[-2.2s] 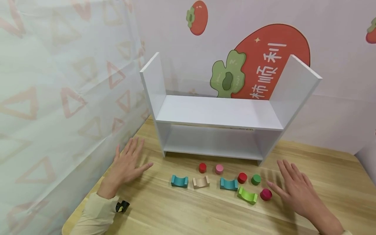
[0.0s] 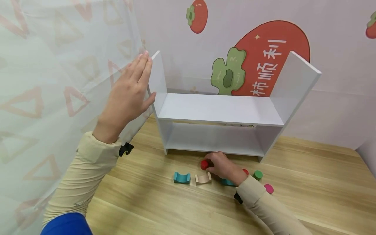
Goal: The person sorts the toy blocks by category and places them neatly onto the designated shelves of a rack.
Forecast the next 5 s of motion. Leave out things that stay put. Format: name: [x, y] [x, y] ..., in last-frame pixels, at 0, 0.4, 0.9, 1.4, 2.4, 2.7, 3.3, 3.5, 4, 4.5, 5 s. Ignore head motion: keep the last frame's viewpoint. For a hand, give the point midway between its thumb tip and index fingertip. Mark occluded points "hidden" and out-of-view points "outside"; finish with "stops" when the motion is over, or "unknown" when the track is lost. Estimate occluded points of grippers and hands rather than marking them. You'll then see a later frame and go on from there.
red cylinder block: [204, 164] [204, 164] [205, 162] [202, 156] [183, 125] [174, 116] [172, 112] stops
right hand: [205, 168] [204, 168] [204, 166] [201, 160] [183, 128] [174, 120] [171, 116] [171, 117] [180, 110] [201, 121] [216, 142]

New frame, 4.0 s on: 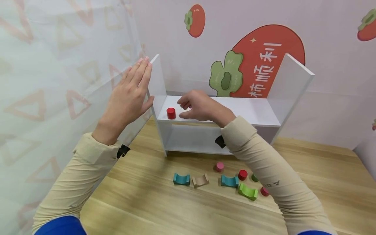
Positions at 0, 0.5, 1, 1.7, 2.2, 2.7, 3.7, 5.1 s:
light pink cylinder block: [220, 166] [220, 166] [220, 166] [220, 166] [220, 166] [220, 166] [221, 167] [217, 154]
right hand: [179, 111] [199, 122] [215, 142] [221, 161] [225, 166] [223, 169] [221, 169] [216, 158]

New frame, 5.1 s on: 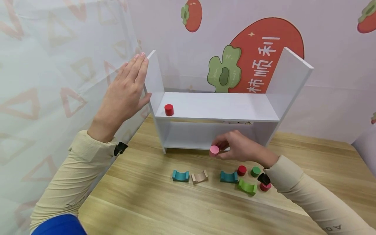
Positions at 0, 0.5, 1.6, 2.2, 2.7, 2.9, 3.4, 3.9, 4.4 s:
light pink cylinder block: [214, 151] [208, 137] [191, 109] [188, 110] stops
right hand: [214, 155] [207, 141] [191, 115] [188, 115] [188, 114] [191, 112] [204, 115] [219, 132] [235, 150]

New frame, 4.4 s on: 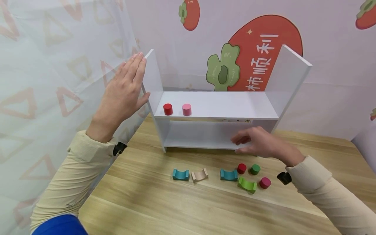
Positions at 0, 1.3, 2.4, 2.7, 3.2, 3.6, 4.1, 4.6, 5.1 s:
red cylinder block: [241, 168] [241, 168] [242, 167] [241, 164] [239, 160] [238, 157] [233, 151] [224, 142] [215, 128]
right hand: [235, 148] [243, 170] [242, 169] [242, 168] [241, 163] [240, 160] [234, 154] [225, 145] [216, 131]

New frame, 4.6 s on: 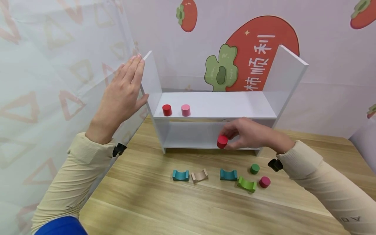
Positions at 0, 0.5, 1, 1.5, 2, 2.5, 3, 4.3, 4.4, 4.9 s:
red cylinder block: [222, 142] [214, 128] [209, 115] [207, 110] stops
right hand: [224, 145] [215, 131] [210, 118] [207, 113] [206, 113] [206, 112] [209, 109] [251, 144] [253, 149] [259, 162]

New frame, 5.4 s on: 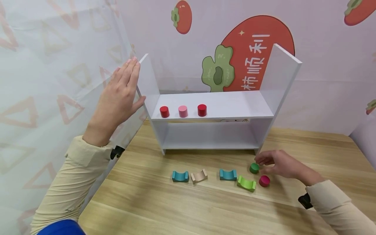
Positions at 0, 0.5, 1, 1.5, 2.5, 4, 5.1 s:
green cylinder block: [254, 168] [254, 168] [254, 168] [253, 168] [251, 158] [235, 114] [226, 109]
right hand: [259, 168] [257, 170] [255, 170] [254, 171] [253, 162] [237, 118] [227, 111]

